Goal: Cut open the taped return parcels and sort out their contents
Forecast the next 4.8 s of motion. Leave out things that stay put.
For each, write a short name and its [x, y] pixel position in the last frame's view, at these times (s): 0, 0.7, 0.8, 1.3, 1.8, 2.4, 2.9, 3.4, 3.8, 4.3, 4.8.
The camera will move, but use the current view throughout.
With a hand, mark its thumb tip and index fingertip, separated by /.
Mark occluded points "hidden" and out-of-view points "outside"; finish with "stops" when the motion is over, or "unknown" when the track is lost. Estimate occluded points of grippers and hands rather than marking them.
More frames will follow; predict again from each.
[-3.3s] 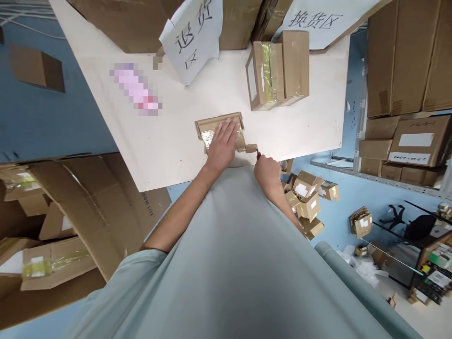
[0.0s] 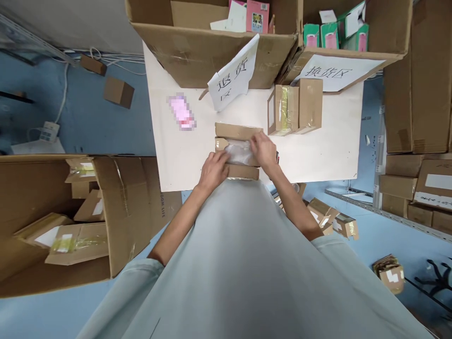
small taped cardboard parcel with white label: [237, 152] [239, 153] [239, 153] [240, 153] [244, 151] [246, 153] [249, 155] [258, 166] stops
white foam wrapping pouch: [239, 153] [239, 153] [239, 153] [239, 153] [243, 151] [247, 155] [247, 154] [274, 129] [279, 128] [274, 122] [259, 141]
flat tan product box with colorful semicircles: hidden hidden hidden hidden hidden hidden hidden [262, 131] [270, 127] [268, 119] [257, 141]
left hand: [228, 168]/[232, 156] [217, 160]/[220, 156] [214, 159]/[218, 155] [215, 157]/[221, 150] [242, 149]/[241, 146] [232, 155]/[232, 154] [229, 153]/[234, 146] [253, 137]/[236, 108] [267, 135]/[255, 139] [267, 135]/[253, 131] [249, 135]/[246, 144]
right hand: [251, 140]/[248, 140] [254, 159]/[251, 157] [253, 160]/[252, 156] [257, 159]/[257, 154] [257, 161]/[256, 156] [259, 164]/[258, 158] [254, 162]/[254, 153] [283, 146]/[286, 156] [286, 145]/[288, 150] [277, 147]/[280, 135] [252, 149]/[252, 146]

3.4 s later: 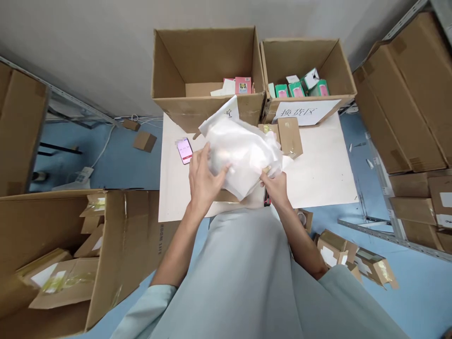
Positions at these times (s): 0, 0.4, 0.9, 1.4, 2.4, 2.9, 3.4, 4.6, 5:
white foam wrapping pouch: [242, 155] [250, 153] [244, 149] [232, 166] [232, 174] [240, 180] [237, 176] [203, 210] [203, 210]
flat tan product box with colorful semicircles: [237, 158] [246, 155] [243, 148] [237, 167] [239, 167] [251, 166] [258, 166] [218, 172] [224, 167]
left hand: [228, 163]/[213, 142] [241, 161]/[237, 166] [241, 161]/[234, 160] [226, 162]/[229, 170] [234, 173]/[230, 170] [235, 172]/[234, 167] [230, 171]/[231, 167] [210, 177]/[214, 169] [212, 174]/[214, 163]
right hand: [256, 169]/[262, 178] [261, 168]/[265, 173] [252, 170]/[255, 160] [233, 174]/[235, 172] [241, 178]/[237, 177] [254, 160]/[252, 156] [261, 161]/[264, 159] [227, 171]/[225, 168] [228, 161]/[228, 159]

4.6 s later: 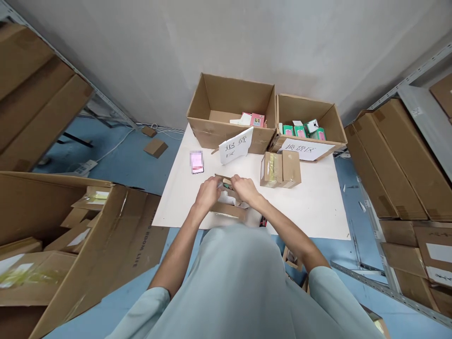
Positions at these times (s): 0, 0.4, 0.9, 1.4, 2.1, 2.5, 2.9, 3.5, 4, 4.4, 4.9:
flat tan product box with colorful semicircles: [226, 185] [234, 181] [247, 167] [251, 155] [256, 170] [251, 171] [252, 175] [246, 180] [246, 180] [247, 172] [244, 181]
left hand: [218, 188]/[223, 182] [222, 185]/[226, 176] [241, 176]/[239, 174] unknown
right hand: [234, 185]/[233, 183] [240, 175]/[240, 174] [272, 167]/[278, 153] [252, 173]/[253, 164] [280, 171]/[272, 167] [275, 171]/[268, 165] [249, 181]/[249, 180] [270, 177]/[261, 172] [274, 180]/[266, 175] [271, 177]/[273, 167] [271, 181]/[267, 175]

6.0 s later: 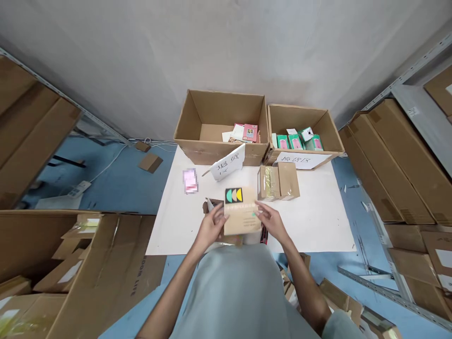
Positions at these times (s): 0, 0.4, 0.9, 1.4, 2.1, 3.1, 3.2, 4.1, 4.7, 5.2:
small taped cardboard parcel with white label: [223, 231] [223, 231] [223, 231] [224, 230] [260, 282] outside outside hidden hidden hidden
flat tan product box with colorful semicircles: [242, 210] [245, 131] stops
left hand: [231, 212]/[223, 201] [215, 147]/[205, 131] [202, 212]/[201, 209] [212, 223]/[209, 211] [246, 264]/[250, 241] outside outside/[346, 334] [264, 228]/[263, 222] [259, 201]/[258, 197] [270, 175]/[268, 167]
right hand: [254, 211]/[252, 201] [268, 152]/[264, 143] [246, 221]/[247, 216] [240, 226]/[244, 218] [279, 300]/[283, 282] outside outside [291, 227]/[288, 223] [278, 196]/[276, 201] [274, 196]/[272, 205]

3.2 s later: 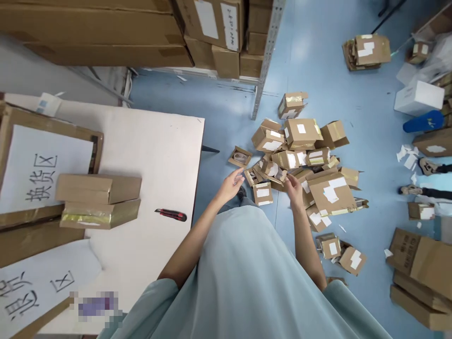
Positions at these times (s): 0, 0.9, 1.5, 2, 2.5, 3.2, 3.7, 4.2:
small cardboard parcel with yellow tape: [97, 214] [97, 214] [97, 214] [99, 216] [127, 230] [141, 255] [156, 249] [147, 239]
left hand: [244, 178]/[244, 169] [120, 257]/[128, 244] [93, 253]/[98, 245] [79, 216]/[69, 214] [116, 252]/[119, 250] [149, 273]/[136, 275] [162, 269]/[152, 268] [157, 259]/[144, 257]
right hand: [285, 176]/[285, 173] [127, 219]/[140, 209] [106, 214]/[118, 214] [115, 212]/[128, 215] [124, 212]/[136, 212] [135, 246]/[140, 238] [153, 238]/[160, 235] [146, 229]/[152, 225]

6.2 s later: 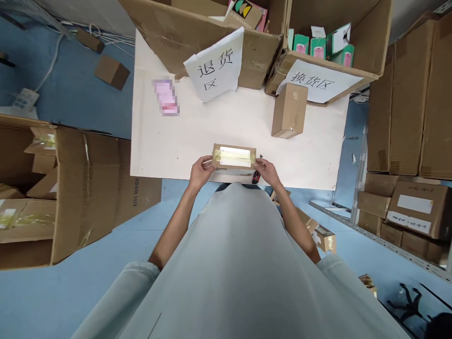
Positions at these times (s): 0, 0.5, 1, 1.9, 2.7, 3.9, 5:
red and black utility knife: [257, 174] [257, 174] [257, 174] [257, 174] [257, 174] [254, 176] [211, 153]
small cardboard parcel with yellow tape: [234, 157] [243, 165] [248, 158] [238, 146] [237, 149] [236, 153] [215, 153]
left hand: [217, 166]/[212, 157] [232, 169]/[230, 162] [237, 166]/[237, 156] [216, 151]/[210, 146] [283, 132]/[280, 125] [219, 153]/[217, 147] [196, 156]/[198, 148]
right hand: [252, 163]/[252, 161] [262, 169]/[259, 170] [265, 164]/[261, 163] [255, 156]/[250, 152] unknown

